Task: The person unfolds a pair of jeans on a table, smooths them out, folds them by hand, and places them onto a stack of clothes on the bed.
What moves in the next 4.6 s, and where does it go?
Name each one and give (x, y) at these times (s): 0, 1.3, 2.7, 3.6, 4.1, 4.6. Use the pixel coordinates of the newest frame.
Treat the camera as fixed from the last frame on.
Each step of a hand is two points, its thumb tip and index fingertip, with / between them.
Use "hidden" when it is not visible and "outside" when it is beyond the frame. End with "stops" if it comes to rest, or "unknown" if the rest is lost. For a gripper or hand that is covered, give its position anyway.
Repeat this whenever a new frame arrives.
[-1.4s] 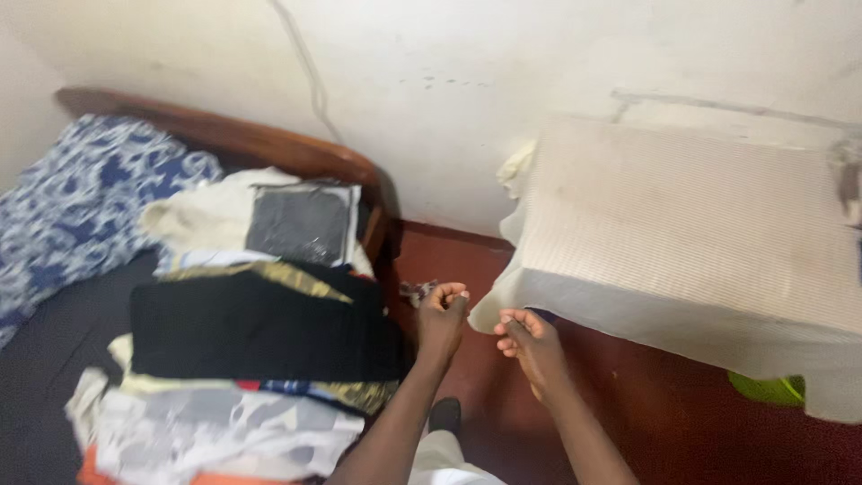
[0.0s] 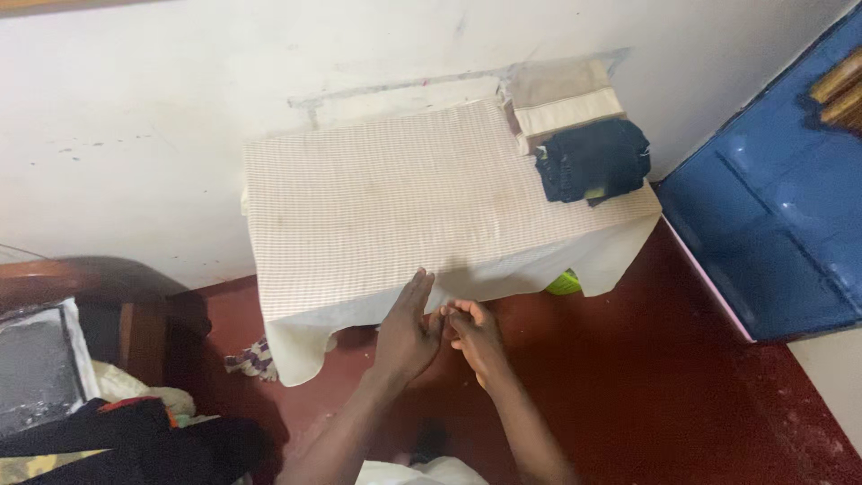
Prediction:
dark blue jeans with yellow patches: (593, 162) (593, 162) (593, 162) (592, 161) (591, 139) (520, 133)
left hand: (438, 314)/(427, 277) (498, 212)/(486, 181) (557, 160)/(541, 156) (571, 175)/(550, 166) (574, 143)/(551, 153) (492, 109)/(465, 123)
right hand: (449, 310)/(448, 304) (502, 209)/(494, 217) (585, 139)/(586, 136) (627, 149)/(632, 146) (631, 108)/(632, 127) (556, 136)/(557, 154)

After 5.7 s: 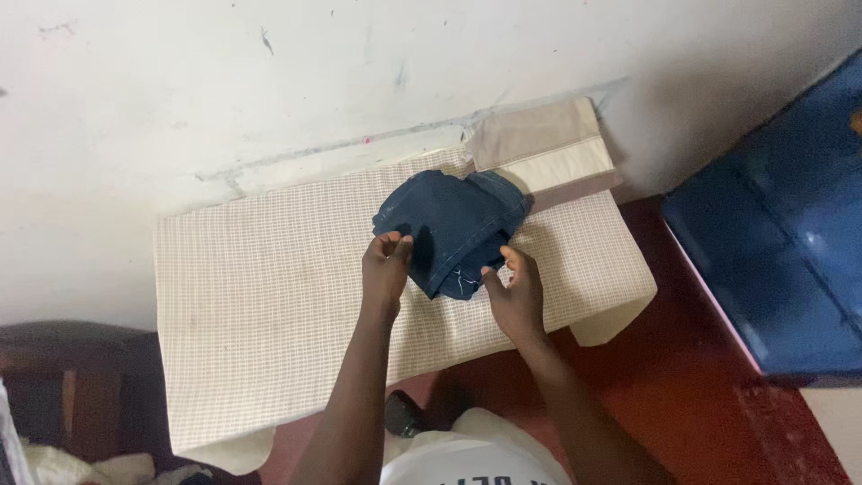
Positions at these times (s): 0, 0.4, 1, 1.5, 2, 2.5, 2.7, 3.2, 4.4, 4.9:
dark blue jeans with yellow patches: (451, 229) (456, 232) (450, 229) (461, 233) (449, 231) (431, 245) (430, 248) (413, 253) (402, 267) (403, 259)
left hand: (407, 238)/(402, 236) (388, 265)/(388, 265) (395, 271)/(393, 271) (422, 256)/(419, 260) (385, 272)/(384, 273) (362, 271)/(364, 275) (354, 272)/(336, 280) (288, 303)/(297, 298) (283, 322)/(278, 321) (293, 317)/(296, 319)
right hand: (483, 267)/(506, 245) (448, 271)/(468, 240) (421, 296)/(431, 253) (496, 250)/(506, 233) (488, 225)/(497, 213) (391, 297)/(384, 273) (368, 335)/(353, 307) (324, 360)/(327, 338) (350, 348)/(361, 321) (372, 341)/(373, 317)

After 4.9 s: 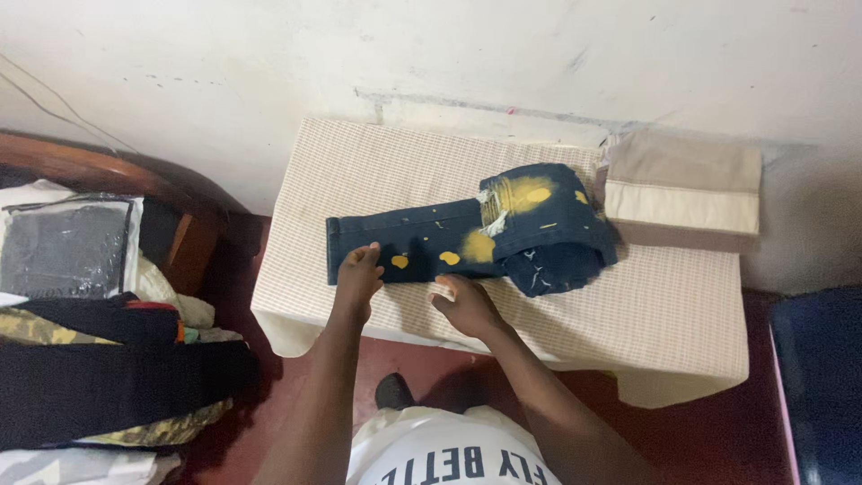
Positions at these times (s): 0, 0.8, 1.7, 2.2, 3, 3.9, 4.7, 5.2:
dark blue jeans with yellow patches: (492, 236) (491, 234) (488, 238) (490, 235) (485, 233) (465, 240) (458, 247) (457, 242)
left hand: (375, 246)/(374, 250) (464, 238)/(465, 241) (494, 223)/(484, 216) (470, 221)/(465, 215) (404, 209)/(405, 210) (311, 224)/(317, 228) (356, 237)/(349, 237) (365, 251)/(347, 246)
right hand: (434, 298)/(441, 278) (539, 249)/(529, 246) (610, 251)/(604, 244) (597, 230)/(591, 215) (462, 220)/(456, 203) (345, 272)/(356, 261) (374, 273)/(379, 270) (438, 238)/(455, 221)

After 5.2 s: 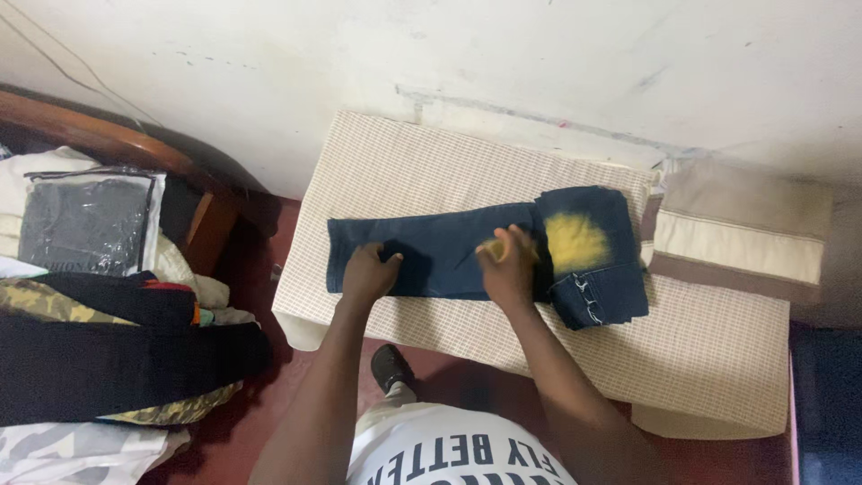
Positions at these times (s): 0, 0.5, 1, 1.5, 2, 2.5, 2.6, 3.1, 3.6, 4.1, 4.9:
left hand: (398, 254)/(379, 245) (438, 269)/(423, 249) (442, 292)/(422, 248) (442, 293)/(420, 247) (447, 283)/(415, 246) (453, 285)/(404, 240) (455, 285)/(405, 240) (455, 283)/(406, 238) (458, 284)/(408, 243) stops
right hand: (478, 249)/(498, 232) (450, 303)/(469, 272) (468, 307)/(491, 258) (469, 314)/(490, 261) (472, 321)/(487, 264) (477, 326)/(485, 266) (479, 326)/(485, 265) (473, 322)/(487, 265) (466, 322)/(491, 270) stops

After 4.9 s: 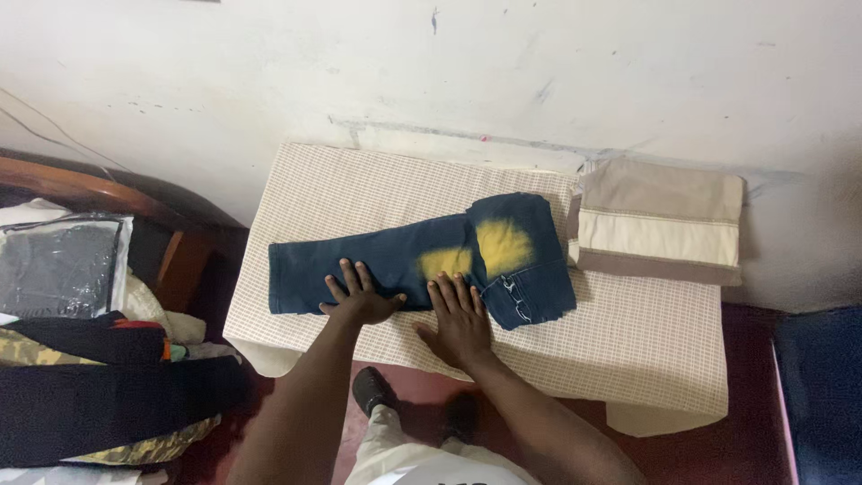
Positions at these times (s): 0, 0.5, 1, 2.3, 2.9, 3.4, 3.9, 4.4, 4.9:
dark blue jeans with yellow patches: (436, 264) (438, 268) (436, 273) (456, 271) (473, 273) (474, 270) (480, 268) (482, 260) (484, 272)
left hand: (407, 298)/(358, 264) (410, 299)/(362, 275) (438, 277)/(422, 266) (461, 304)/(439, 279) (479, 301)/(461, 279) (525, 309)/(510, 290) (551, 310)/(534, 282) (569, 306)/(559, 278) (551, 281)/(541, 270)
right hand: (417, 329)/(433, 283) (433, 327)/(439, 291) (452, 328)/(456, 297) (573, 301)/(581, 293) (619, 301)/(614, 302) (638, 307)/(631, 300) (639, 314)/(616, 318) (600, 322)/(606, 322) (595, 330)/(592, 345)

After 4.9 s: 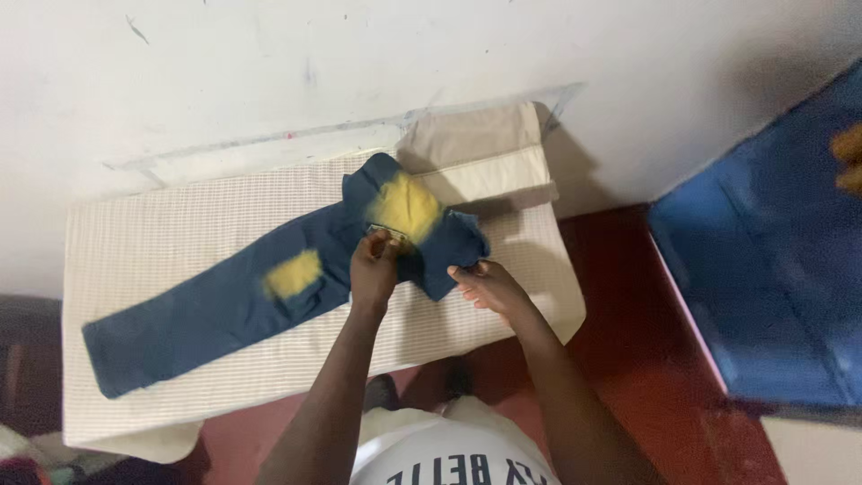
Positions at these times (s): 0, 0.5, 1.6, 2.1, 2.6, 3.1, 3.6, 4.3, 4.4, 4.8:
dark blue jeans with yellow patches: (330, 256) (348, 255) (358, 246) (375, 236) (365, 238) (377, 233) (379, 233) stops
left hand: (394, 241)/(387, 233) (427, 250)/(390, 242) (459, 197)/(431, 193) (515, 184)/(482, 166) (481, 194)/(434, 185) (518, 173)/(459, 157) (551, 164)/(504, 138) (544, 167)/(514, 142) (545, 168)/(513, 144) (536, 167)/(508, 145)
right hand: (450, 271)/(461, 284) (476, 238)/(488, 225) (498, 213)/(510, 196) (521, 211)/(543, 183) (525, 198)/(546, 175) (552, 181)/(566, 173) (528, 208)/(560, 171) (584, 168)/(594, 162) (590, 167)/(599, 162) (600, 168)/(599, 172)

